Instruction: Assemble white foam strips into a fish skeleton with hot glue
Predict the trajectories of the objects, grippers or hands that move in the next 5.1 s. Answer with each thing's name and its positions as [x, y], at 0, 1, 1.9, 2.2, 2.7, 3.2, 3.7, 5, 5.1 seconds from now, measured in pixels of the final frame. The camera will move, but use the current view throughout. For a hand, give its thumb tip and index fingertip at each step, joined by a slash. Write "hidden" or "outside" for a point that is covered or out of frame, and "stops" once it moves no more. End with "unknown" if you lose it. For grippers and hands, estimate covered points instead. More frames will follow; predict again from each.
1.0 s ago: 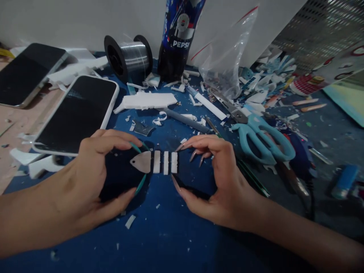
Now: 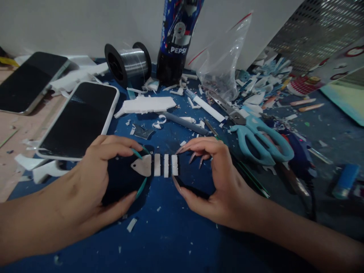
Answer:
small white foam square: hidden [204, 141] [200, 178] [164, 213] [162, 218] hidden hidden hidden hidden
blue hot glue gun: [294, 148] [294, 148] [294, 148] [294, 148] [299, 142] [351, 138] outside outside outside
left hand: [134, 179]/[133, 153] [127, 186]/[134, 172] unknown
right hand: [181, 179]/[187, 154] [209, 152]/[212, 138] [249, 157]/[256, 144] [295, 139]/[306, 156] [286, 148]/[288, 147] [307, 140]/[321, 158] [322, 139]/[331, 160] [340, 139]/[350, 164] [336, 139]/[346, 162]

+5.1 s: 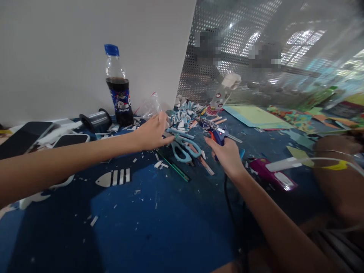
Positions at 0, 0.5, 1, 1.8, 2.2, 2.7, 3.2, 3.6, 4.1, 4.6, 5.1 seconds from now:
blue hot glue gun: [217, 134] [165, 140] [151, 158] [148, 159] [146, 158] [141, 158] [147, 158] [146, 158] [145, 154] [198, 130] [201, 142]
left hand: [173, 135]/[168, 125] [101, 181]/[107, 163] [102, 183]/[105, 170] [104, 182]/[102, 170] [104, 182]/[104, 170] [103, 181]/[103, 169] [105, 180]/[103, 171] [103, 180]/[102, 169] [99, 178]/[95, 170] [97, 174]/[99, 167] [98, 179]/[102, 168]
right hand: [206, 137]/[214, 147] [165, 151]/[176, 146] [154, 169]/[164, 159] [152, 167]/[159, 164] [152, 166]/[157, 160] [152, 166]/[151, 151] [153, 167]/[158, 164] [153, 167]/[157, 165] [156, 163]/[155, 151] [201, 137]/[207, 143] [199, 141]/[218, 141]

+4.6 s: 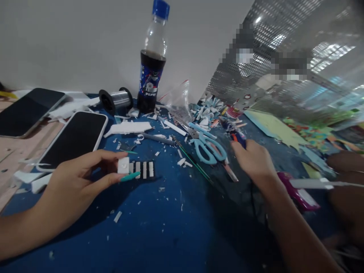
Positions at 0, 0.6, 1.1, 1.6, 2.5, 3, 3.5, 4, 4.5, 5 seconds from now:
small white foam square: [123, 165] [126, 170] [128, 172] [124, 169] [161, 181] [163, 179] [163, 179] [163, 179] [159, 178] [158, 176]
blue hot glue gun: [236, 134] [231, 147] [231, 154] stops
left hand: [122, 167]/[123, 159] [125, 175]/[128, 162] [126, 176]/[132, 156] [124, 176]/[132, 157] [130, 241]/[137, 218] [130, 239]/[142, 208] [127, 207]/[130, 194] [140, 182]/[137, 162] [138, 180]/[136, 162] [139, 178]/[136, 162]
right hand: [232, 142]/[235, 149] [226, 144]/[245, 148] [147, 155]/[159, 176] [120, 155]/[138, 176] [164, 170]/[177, 185] [170, 166]/[178, 178] [170, 195]/[168, 168] [170, 192]/[166, 170] [166, 189]/[163, 169] [173, 155]/[172, 155]

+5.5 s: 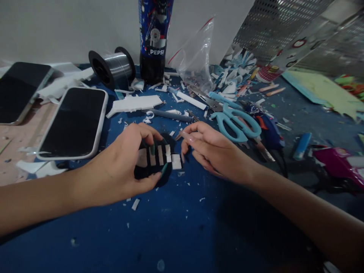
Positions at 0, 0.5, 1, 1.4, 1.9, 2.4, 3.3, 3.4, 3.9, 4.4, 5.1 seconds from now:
left hand: [155, 168]/[151, 146] [156, 168]/[150, 148] [153, 174]/[149, 151] [153, 176]/[155, 155] [153, 177]/[155, 154] [155, 175]/[162, 156] [159, 174]/[173, 162] [159, 174]/[174, 162] [158, 174]/[173, 163] [159, 175]/[174, 164] [158, 174]/[171, 157]
right hand: [182, 133]/[184, 138] [176, 161]/[182, 146] [186, 153]/[188, 151] [186, 157]/[188, 151] [188, 158]/[189, 151] [188, 161]/[188, 152] [190, 160]/[187, 152] [189, 160]/[186, 152] [190, 161]/[184, 151] [192, 159]/[186, 146] [195, 168]/[193, 144]

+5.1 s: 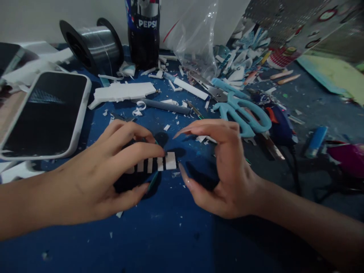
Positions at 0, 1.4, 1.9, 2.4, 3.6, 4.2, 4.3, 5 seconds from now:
left hand: [146, 176]/[162, 156] [144, 176]/[150, 143] [144, 177]/[153, 142] [142, 176]/[145, 134] [126, 162]/[131, 157] [102, 119]/[112, 100] [97, 115]/[111, 93] [122, 115]/[133, 102]
right hand: [190, 169]/[187, 141] [182, 175]/[181, 137] [186, 176]/[183, 136] [206, 146]/[209, 126] [217, 201]/[212, 210] [225, 182]/[215, 205] [225, 181]/[215, 204] [226, 178]/[214, 198]

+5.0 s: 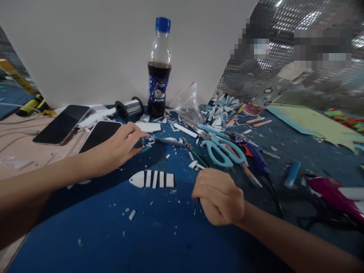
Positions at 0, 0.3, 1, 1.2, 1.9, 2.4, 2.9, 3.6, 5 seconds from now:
blue hot glue gun: [256, 156] [256, 156] [256, 156] [256, 156] [256, 156] [256, 156] [255, 158] [260, 125] [204, 136]
foam fish tail piece, gray on one side: hidden hidden [145, 146] [142, 139] [140, 131] [141, 134] [144, 144] [144, 146] [148, 156]
left hand: [141, 147]/[147, 140] [139, 142]/[147, 139] [150, 152]/[141, 135] [148, 146]/[143, 136] [137, 125]/[151, 132] [142, 130]/[145, 134] [144, 150]/[146, 138] [144, 154]/[143, 142] [147, 162]/[147, 152]
right hand: [202, 189]/[195, 204] [202, 187]/[195, 203] [200, 183]/[195, 202] [200, 184]/[194, 202] [199, 182]/[193, 200] [207, 168]/[197, 176] [243, 143]/[263, 156] [250, 134]/[265, 152] [188, 147]/[197, 150]

